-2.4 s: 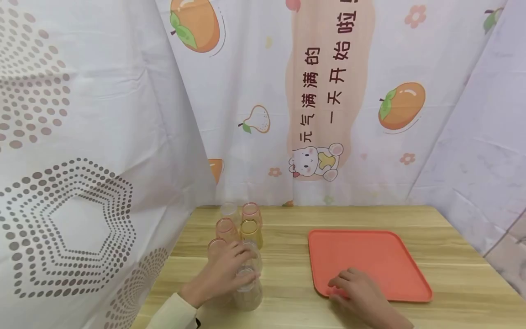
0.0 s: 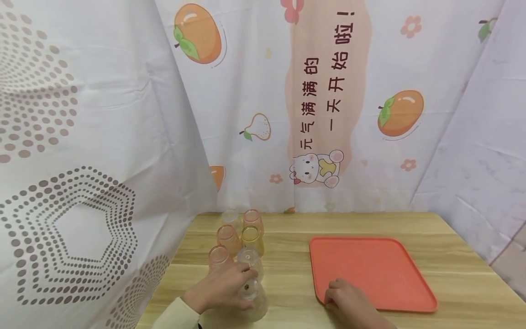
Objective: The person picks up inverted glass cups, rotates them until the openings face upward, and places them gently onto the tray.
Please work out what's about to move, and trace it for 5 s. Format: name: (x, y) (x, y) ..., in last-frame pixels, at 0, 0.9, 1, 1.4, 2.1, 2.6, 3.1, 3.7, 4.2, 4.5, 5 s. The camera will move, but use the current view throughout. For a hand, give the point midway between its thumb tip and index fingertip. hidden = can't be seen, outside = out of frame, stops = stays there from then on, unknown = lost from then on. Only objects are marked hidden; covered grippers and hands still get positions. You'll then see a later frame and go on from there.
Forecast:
clear glass cup: (252, 300) (266, 285) (268, 283) (271, 279) (281, 279) (289, 279) (292, 277) (307, 272) (323, 264) (327, 262) (331, 261)
left hand: (252, 296) (264, 280) (264, 280) (265, 278) (272, 282) (278, 284) (280, 283) (281, 279) (291, 289) (295, 293) (304, 296)
right hand: (327, 312) (326, 312) (326, 312) (321, 308) (307, 292) (308, 286) (308, 285) (319, 278) (333, 274) (338, 272) (342, 270)

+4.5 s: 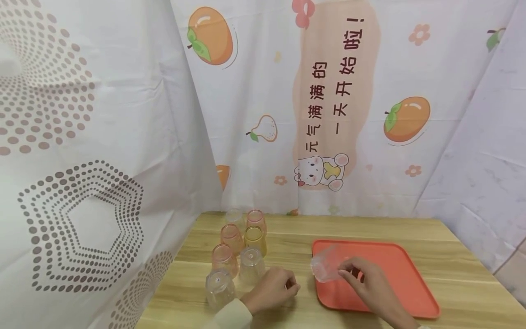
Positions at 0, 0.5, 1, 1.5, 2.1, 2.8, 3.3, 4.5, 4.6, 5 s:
clear glass cup: (330, 264) (333, 263) (338, 261) (346, 260) (352, 258) (361, 256) (371, 254) (390, 250) (392, 249) (397, 250)
left hand: (297, 294) (305, 297) (312, 302) stops
right hand: (339, 274) (344, 272) (349, 270) (356, 269) (363, 268) (372, 267) (383, 266) (396, 257) (398, 256) (406, 257)

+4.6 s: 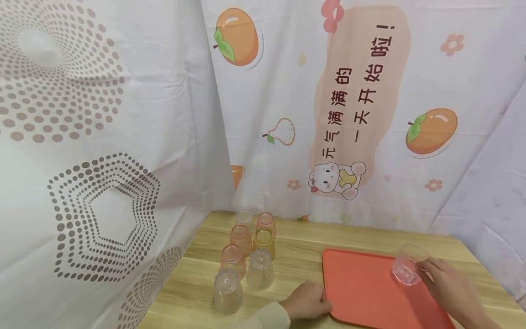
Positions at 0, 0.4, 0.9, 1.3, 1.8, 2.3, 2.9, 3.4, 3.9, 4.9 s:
right hand: (416, 273) (424, 274) (425, 274) (423, 273) (421, 272) (423, 267) (415, 282) (398, 293) (381, 307) (346, 322)

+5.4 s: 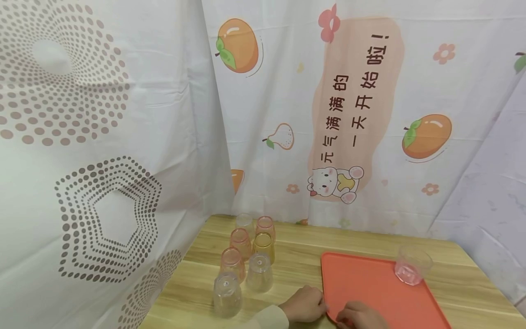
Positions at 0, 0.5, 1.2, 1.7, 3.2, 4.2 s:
left hand: (321, 314) (322, 315) (303, 303) (284, 288) (234, 288) (231, 292)

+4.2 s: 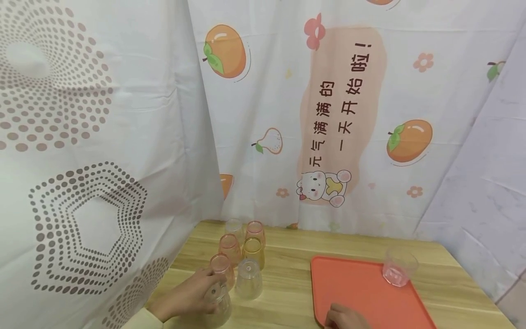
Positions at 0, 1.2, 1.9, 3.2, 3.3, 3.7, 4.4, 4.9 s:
clear glass cup: (217, 304) (227, 309) (243, 310) (276, 301) (278, 299) (286, 296) (303, 297) (314, 296)
left hand: (219, 299) (228, 305) (243, 306) (271, 299) (273, 298) (281, 296) (293, 302) (298, 303)
right hand: outside outside outside outside outside (314, 321) (321, 308) (329, 303)

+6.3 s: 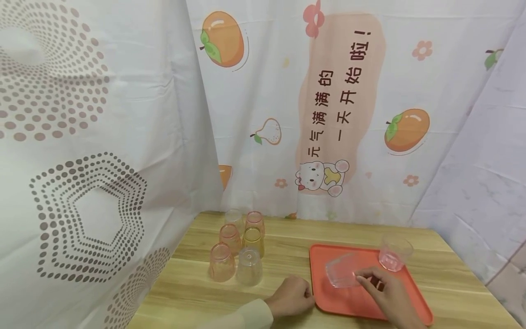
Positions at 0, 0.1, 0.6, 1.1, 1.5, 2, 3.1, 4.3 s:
clear glass cup: (344, 271) (346, 270) (357, 268) (368, 266) (378, 265) (390, 271) (407, 279) (407, 280)
right hand: (357, 279) (358, 279) (369, 278) (380, 276) (389, 274) (400, 278) (412, 284) (398, 287)

